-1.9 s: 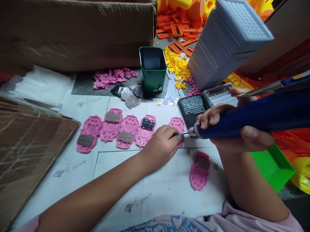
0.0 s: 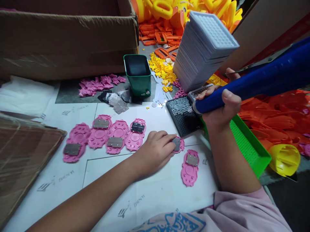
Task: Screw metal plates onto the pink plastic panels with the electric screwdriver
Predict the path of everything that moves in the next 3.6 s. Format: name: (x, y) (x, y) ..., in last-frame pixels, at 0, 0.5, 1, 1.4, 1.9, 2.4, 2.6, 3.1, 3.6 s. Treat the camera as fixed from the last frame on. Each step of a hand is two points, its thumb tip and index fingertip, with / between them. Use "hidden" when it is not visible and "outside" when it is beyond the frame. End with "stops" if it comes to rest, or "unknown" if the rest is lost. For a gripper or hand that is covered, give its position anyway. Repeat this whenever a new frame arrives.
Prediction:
blue electric screwdriver: (252, 85) (254, 87) (281, 140) hidden outside (301, 144) (293, 144) (229, 144) (279, 160)
pink plastic panel with metal plate: (173, 144) (168, 139) (168, 140) (168, 138) (170, 139) (171, 139) (172, 140) (168, 140) (169, 141)
left hand: (173, 152)/(175, 149) (167, 147)/(171, 142) (176, 154)/(180, 145) (172, 150)/(174, 152) (171, 154)/(170, 153) (174, 153)/(175, 153) (177, 155)/(175, 155) (179, 160)/(174, 147) (177, 154)/(173, 151)
right hand: (224, 90)/(223, 82) (232, 92)/(235, 74) (297, 160)/(282, 110) (276, 166)/(242, 134) unknown

